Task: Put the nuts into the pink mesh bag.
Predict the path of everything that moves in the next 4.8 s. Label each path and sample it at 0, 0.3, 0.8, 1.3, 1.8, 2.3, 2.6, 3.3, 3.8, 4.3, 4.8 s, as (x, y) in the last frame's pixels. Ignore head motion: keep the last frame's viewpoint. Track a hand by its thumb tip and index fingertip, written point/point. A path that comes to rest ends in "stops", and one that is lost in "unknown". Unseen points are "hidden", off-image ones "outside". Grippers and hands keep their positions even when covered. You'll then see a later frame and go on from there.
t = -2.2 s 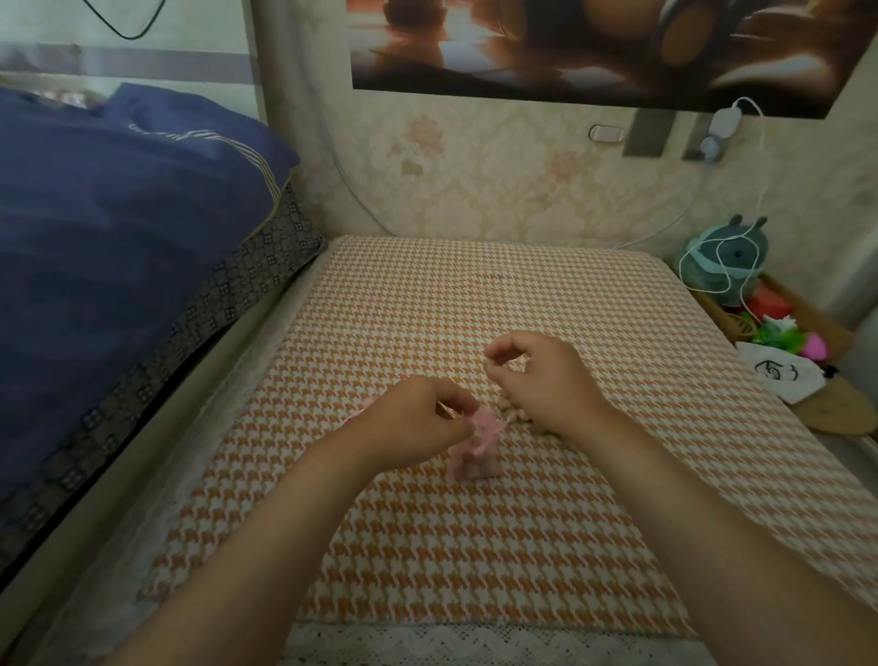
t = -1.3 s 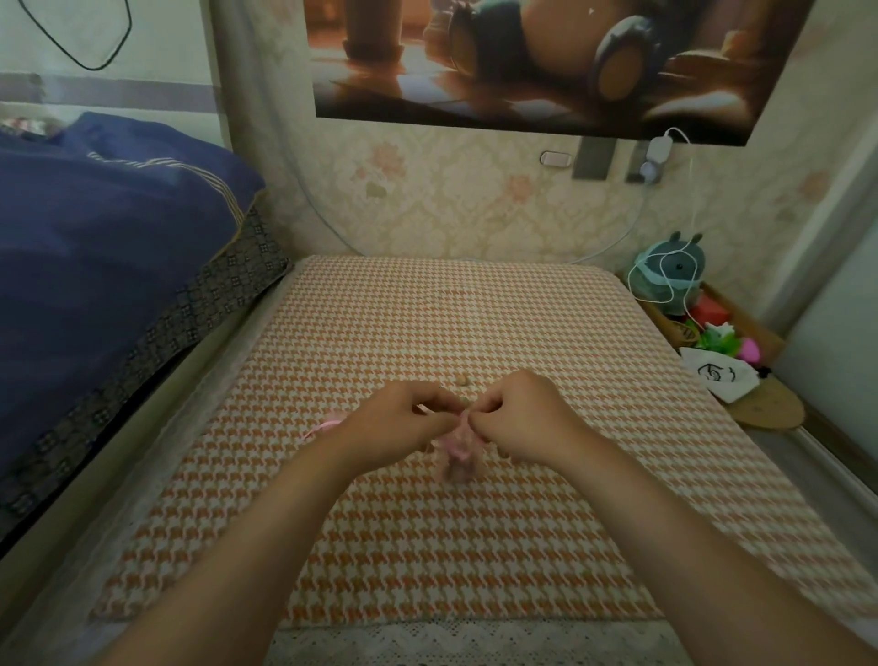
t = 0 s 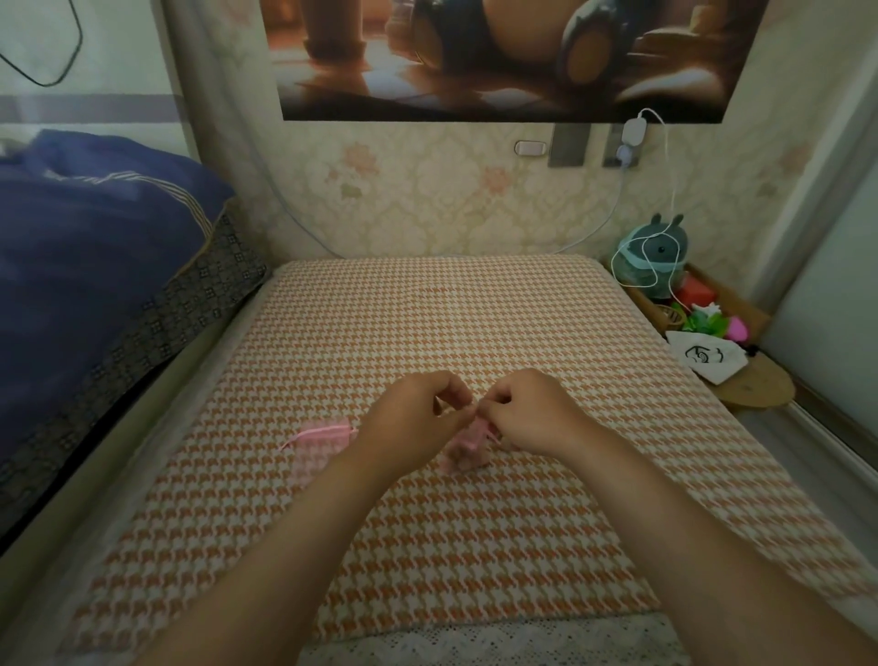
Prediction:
left hand: (476, 407)/(471, 403) (481, 417)/(479, 418) (460, 417)/(469, 407) (462, 419)/(467, 404) (461, 411)/(467, 394) (431, 425)/(455, 426) (452, 391)/(449, 382) (488, 417)/(482, 409) (466, 412)/(466, 405) stops
right hand: (482, 402)/(482, 428) (488, 398)/(487, 425) (498, 435)/(507, 443) (459, 404)/(462, 395) (473, 407)/(468, 409) (473, 402)/(466, 411) (475, 399)/(465, 410) (488, 400)/(479, 395) (502, 410)/(491, 410) (485, 397)/(483, 393) (459, 410)/(456, 411)

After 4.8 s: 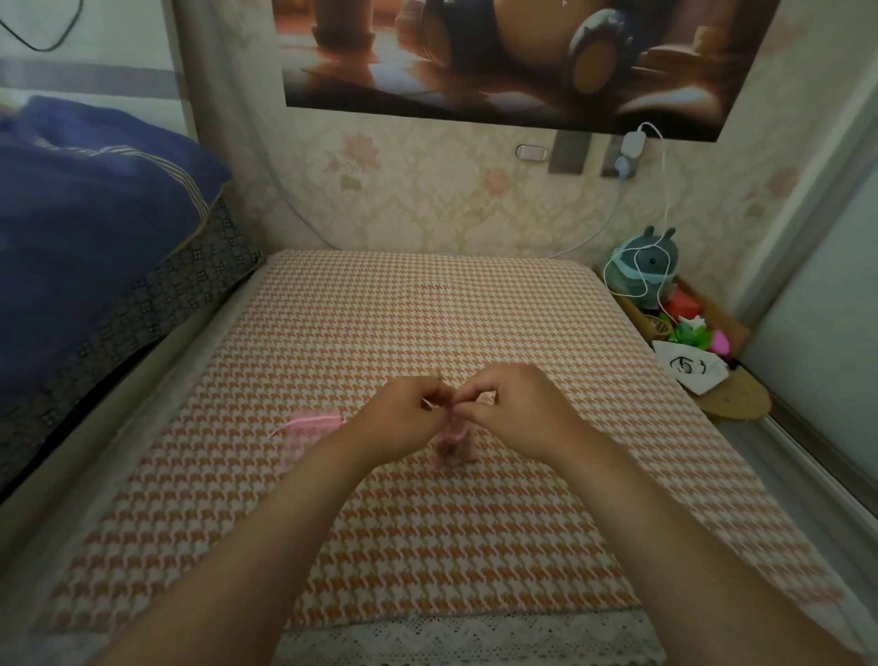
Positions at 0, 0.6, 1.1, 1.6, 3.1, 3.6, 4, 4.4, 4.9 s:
pink mesh drawstring bag: (453, 444) (452, 437) (450, 433) (456, 436) (423, 438) (429, 446) (428, 452) (432, 444) (433, 446)
left hand: (456, 406)/(465, 402) (416, 387)/(431, 380) (433, 405)/(438, 405) (468, 386)/(466, 381) (412, 411)/(423, 409) (423, 429)/(418, 431) (424, 424)/(421, 430) (427, 412)/(430, 422) (422, 417)/(437, 413)
right hand: (453, 405)/(450, 406) (461, 397)/(462, 413) (454, 396)/(460, 416) (465, 403)/(463, 415) (461, 412)/(435, 401) (438, 422)/(433, 423) (427, 433)/(427, 436) (485, 394)/(469, 393) (459, 421)/(454, 420)

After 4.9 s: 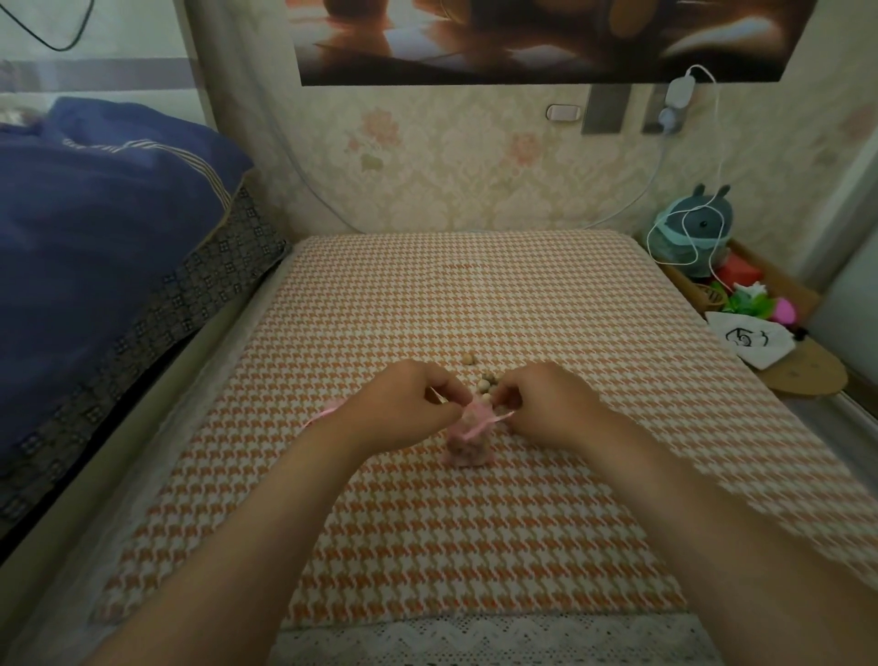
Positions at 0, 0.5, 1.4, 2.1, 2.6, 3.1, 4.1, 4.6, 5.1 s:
pink mesh drawstring bag: (471, 435) (465, 442) (466, 437) (466, 441) (468, 441) (466, 437) (451, 420) (455, 420) (451, 438)
left hand: (458, 405)/(473, 401) (467, 408)/(473, 401) (479, 436)/(474, 406) (485, 435)/(480, 420) (475, 438)/(479, 415) (438, 424)/(442, 419) (397, 403)/(396, 419) (460, 422)/(452, 413) (460, 411)/(453, 417)
right hand: (497, 408)/(491, 406) (461, 406)/(453, 398) (480, 409)/(463, 404) (478, 413)/(462, 416) (495, 421)/(472, 395) (493, 411)/(504, 426) (503, 390)/(494, 403) (477, 393)/(475, 394) (458, 417)/(457, 419)

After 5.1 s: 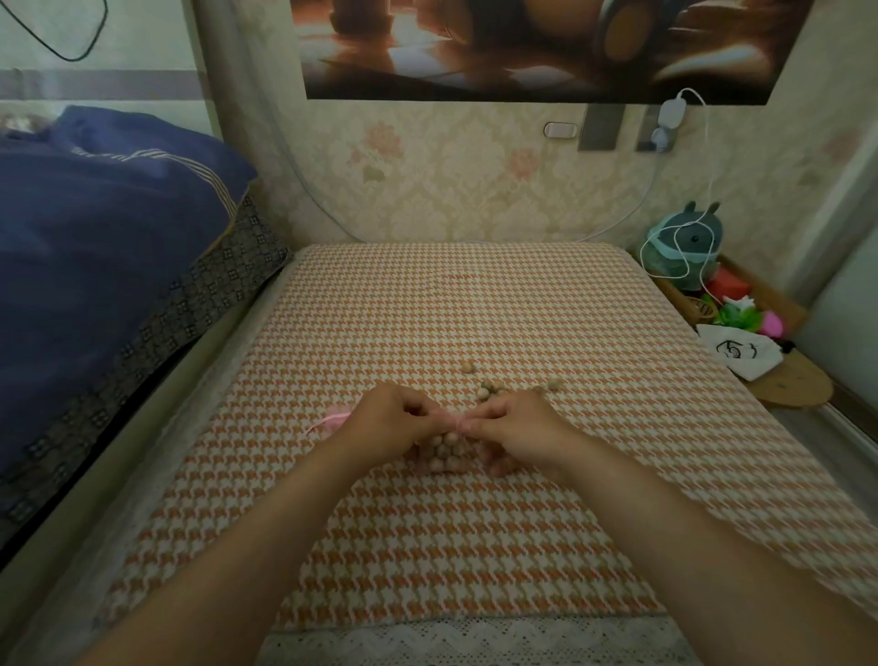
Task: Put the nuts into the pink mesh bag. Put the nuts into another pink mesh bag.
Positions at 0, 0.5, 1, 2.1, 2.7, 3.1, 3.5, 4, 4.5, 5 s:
pink mesh drawstring bag: (451, 445) (441, 443) (443, 442) (355, 394) stops
pink mesh drawstring bag: (333, 420) (333, 420) (333, 420) (333, 420) (355, 456) (430, 428) (499, 431) (503, 420) (516, 426) (519, 428)
left hand: (460, 419)/(453, 424) (416, 424)/(414, 434) (414, 419)/(409, 430) (336, 398)/(331, 363) (347, 461)/(347, 437) (424, 433)/(420, 371) (506, 400)/(498, 401) (484, 388)/(491, 400) (511, 404)/(507, 395) (511, 399)/(511, 392)
right hand: (458, 424)/(457, 426) (467, 423)/(467, 435) (467, 420)/(466, 434) (365, 388)/(370, 371) (369, 442)/(378, 409) (443, 409)/(441, 385) (501, 414)/(501, 416) (567, 398)/(548, 391) (538, 374)/(535, 367) (504, 392)/(506, 391)

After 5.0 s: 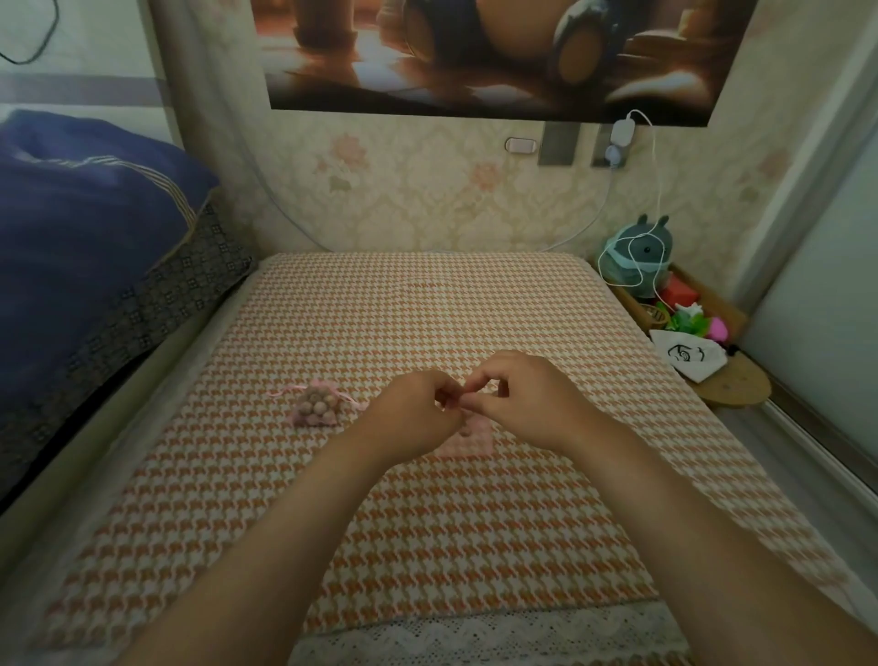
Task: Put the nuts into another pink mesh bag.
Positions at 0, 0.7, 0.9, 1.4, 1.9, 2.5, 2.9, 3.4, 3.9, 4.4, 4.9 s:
pink mesh drawstring bag: (469, 430) (469, 419) (477, 424) (461, 419) (460, 422) (457, 414) (434, 424) (430, 423) (431, 423) (448, 422) (470, 415)
small round tan nut: hidden hidden (449, 413) (445, 360) hidden hidden hidden hidden hidden hidden hidden
left hand: (465, 403)/(467, 397) (432, 402)/(448, 392) (444, 410)/(454, 409) (449, 360)/(444, 358) (477, 401)/(472, 390) (441, 389)/(454, 384) (411, 392)/(432, 402) (425, 396)/(432, 388) (429, 395)/(440, 390) (448, 390)/(461, 387) (438, 398)/(458, 385)
right hand: (458, 396)/(461, 395) (496, 385)/(481, 390) (504, 388)/(481, 397) (483, 391)/(461, 393) (477, 392)/(457, 389) (478, 379)/(460, 371) (473, 412)/(461, 407) (460, 371)/(457, 364) (430, 388)/(423, 380) (456, 386)/(472, 409) (484, 382)/(495, 406)

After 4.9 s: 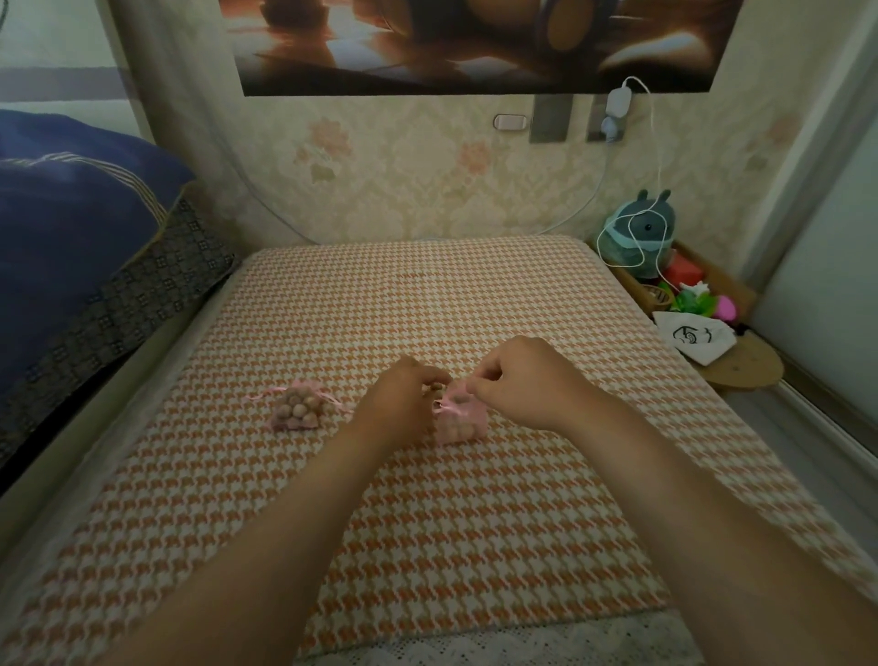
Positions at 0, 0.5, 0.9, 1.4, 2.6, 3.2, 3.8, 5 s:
pink mesh drawstring bag: (460, 415) (459, 417) (460, 420) (463, 418) (442, 418) (436, 424) (433, 416) (435, 415)
left hand: (427, 396)/(449, 382) (429, 394)/(431, 389) (442, 412)/(456, 413) (472, 374)/(471, 369) (432, 396)/(442, 388) (430, 395)/(442, 389) (431, 373)/(441, 365) (441, 360)/(436, 345)
right hand: (473, 379)/(485, 404) (470, 383)/(458, 406) (469, 386)/(456, 403) (478, 379)/(465, 400) (515, 394)/(494, 376) (423, 382)/(431, 379) (439, 382)/(449, 406) (444, 379)/(442, 398)

